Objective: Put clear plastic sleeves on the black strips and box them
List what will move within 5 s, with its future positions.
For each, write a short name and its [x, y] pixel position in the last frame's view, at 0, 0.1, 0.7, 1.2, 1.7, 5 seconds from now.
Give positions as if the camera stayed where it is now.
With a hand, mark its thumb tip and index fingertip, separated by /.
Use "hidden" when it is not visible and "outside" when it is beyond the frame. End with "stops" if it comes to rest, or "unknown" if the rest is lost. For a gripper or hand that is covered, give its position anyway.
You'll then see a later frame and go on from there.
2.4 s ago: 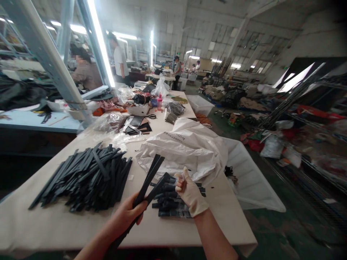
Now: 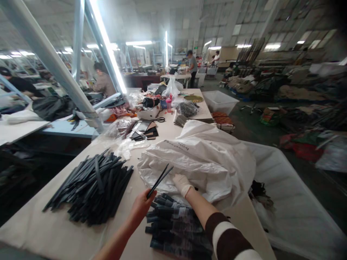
black strip: [155, 185] [150, 185] [155, 192] outside outside [153, 218]
black strip: [160, 181] [155, 180] [163, 217] outside outside hidden
bunch of clear plastic sleeves: hidden hidden [166, 241] outside outside [157, 256]
left hand: [154, 192]/[154, 197] [152, 192]/[152, 196] [163, 222]/[164, 221] outside outside [163, 244]/[162, 240]
right hand: [174, 178]/[172, 181] [173, 180]/[171, 182] outside outside outside [173, 237]/[158, 231]

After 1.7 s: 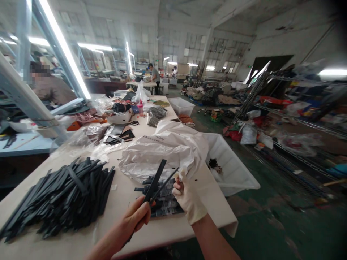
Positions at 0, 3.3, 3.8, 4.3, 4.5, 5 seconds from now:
black strip: [153, 184] [149, 171] [133, 180] [119, 172] [124, 169] [138, 163]
bunch of clear plastic sleeves: [183, 173] [155, 189] [150, 193] [149, 187] [160, 193] [154, 185]
left hand: [150, 204]/[152, 212] [158, 177]/[156, 182] [142, 181]/[144, 184] [131, 170]/[133, 170] [135, 169]/[137, 168] [141, 165]/[143, 169]
right hand: [183, 171]/[180, 178] [163, 176]/[152, 183] [159, 173]/[156, 175] unknown

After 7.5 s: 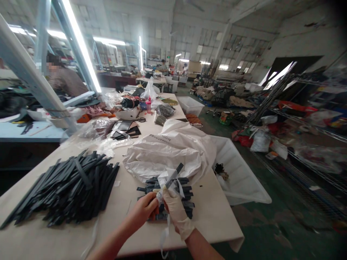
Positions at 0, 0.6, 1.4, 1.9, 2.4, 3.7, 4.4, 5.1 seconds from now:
black strip: [167, 185] [164, 202] [170, 176] hidden hidden hidden hidden hidden
black strip: hidden hidden hidden hidden hidden hidden [145, 212] [165, 184]
bunch of clear plastic sleeves: [168, 217] [175, 195] [205, 194] [189, 193] [163, 200] [151, 200] [168, 208] [182, 198]
left hand: [160, 198]/[158, 204] [164, 204]/[160, 212] [166, 172]/[166, 166] [172, 169]/[175, 167] [158, 182]/[163, 178] unknown
right hand: [162, 187]/[158, 194] [166, 183]/[162, 196] [204, 172]/[202, 176] [188, 185]/[185, 175] [150, 202]/[151, 207] [154, 170]/[157, 179] [173, 170]/[174, 182] [174, 176]/[173, 179]

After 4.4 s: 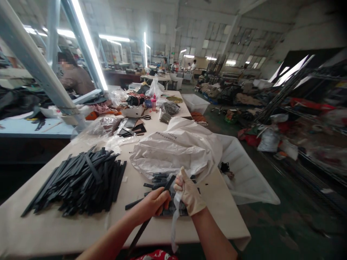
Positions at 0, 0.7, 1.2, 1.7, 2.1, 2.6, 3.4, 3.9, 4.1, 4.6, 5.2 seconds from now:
black strip: [156, 207] [173, 180] [186, 185] [175, 177] [174, 173] [174, 173] hidden hidden hidden hidden hidden
black strip: [138, 203] [138, 203] [138, 203] [138, 203] [153, 179] [138, 198] [166, 201] [164, 190] [169, 188] [175, 188] [185, 180]
bunch of clear plastic sleeves: [177, 204] [191, 195] [187, 213] [209, 203] [206, 197] [187, 191] [186, 211] [176, 209] [182, 207] [189, 197] [190, 203]
left hand: [170, 190]/[168, 200] [171, 189]/[171, 187] [177, 195]/[173, 203] [173, 182]/[172, 182] [149, 184]/[151, 182] [143, 200]/[145, 200] [160, 201]/[158, 208] [170, 189]/[168, 194] [169, 191]/[168, 196] [168, 193]/[167, 199] [171, 188]/[171, 191]
right hand: [182, 168]/[183, 179] [183, 173]/[182, 176] [189, 180]/[185, 185] [215, 182]/[208, 183] [205, 176]/[203, 178] [186, 174]/[185, 176] [191, 183]/[190, 190] [176, 187]/[178, 196] [184, 182]/[184, 188] [193, 172]/[190, 176] [184, 181]/[180, 183]

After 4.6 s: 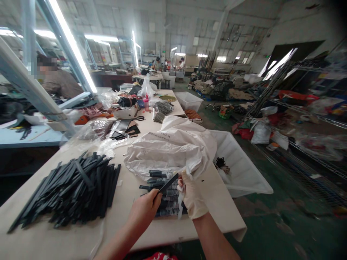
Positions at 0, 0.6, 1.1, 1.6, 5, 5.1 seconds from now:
black strip: [162, 191] [172, 181] [177, 195] [175, 172] hidden hidden
black strip: hidden hidden hidden hidden [183, 193] [172, 182]
bunch of clear plastic sleeves: [181, 197] [181, 203] [182, 225] [198, 194] hidden [189, 206]
left hand: [160, 195]/[160, 201] [162, 190]/[164, 193] [168, 205]/[165, 216] [165, 179]/[168, 173] [171, 196]/[168, 209] [169, 187]/[167, 194]
right hand: [184, 171]/[182, 176] [174, 182]/[171, 184] [185, 186]/[177, 189] [200, 175]/[196, 172] unknown

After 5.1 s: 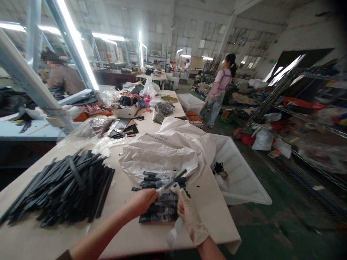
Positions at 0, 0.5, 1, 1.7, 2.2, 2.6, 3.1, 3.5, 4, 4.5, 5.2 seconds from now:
black strip: [165, 188] [161, 175] [161, 175] hidden hidden hidden hidden hidden hidden hidden hidden
black strip: [106, 192] [106, 192] [106, 192] [106, 192] [108, 184] [121, 193] [147, 187] [154, 196] [156, 195] [156, 188] [159, 206]
bunch of clear plastic sleeves: [177, 217] [184, 199] [186, 188] [124, 214] [131, 202] [150, 186] [156, 188] [179, 181] [181, 178] [168, 193] [178, 193]
left hand: [159, 193]/[156, 201] [177, 186]/[177, 186] [137, 201]/[140, 204] [117, 205]/[121, 208] [105, 193]/[109, 188] [113, 200]/[118, 196] [137, 198]/[137, 201] [139, 208]/[141, 208] [144, 206]/[146, 206] [149, 200]/[147, 204] [146, 212]/[141, 221]
right hand: [181, 193]/[174, 193] [195, 173]/[189, 170] [177, 185]/[178, 177] [137, 206]/[131, 218] [135, 202]/[141, 208] [148, 190]/[150, 193] [152, 188]/[155, 194] [177, 177]/[176, 186] [177, 173]/[176, 180] [158, 188]/[159, 195] [168, 197]/[162, 202]

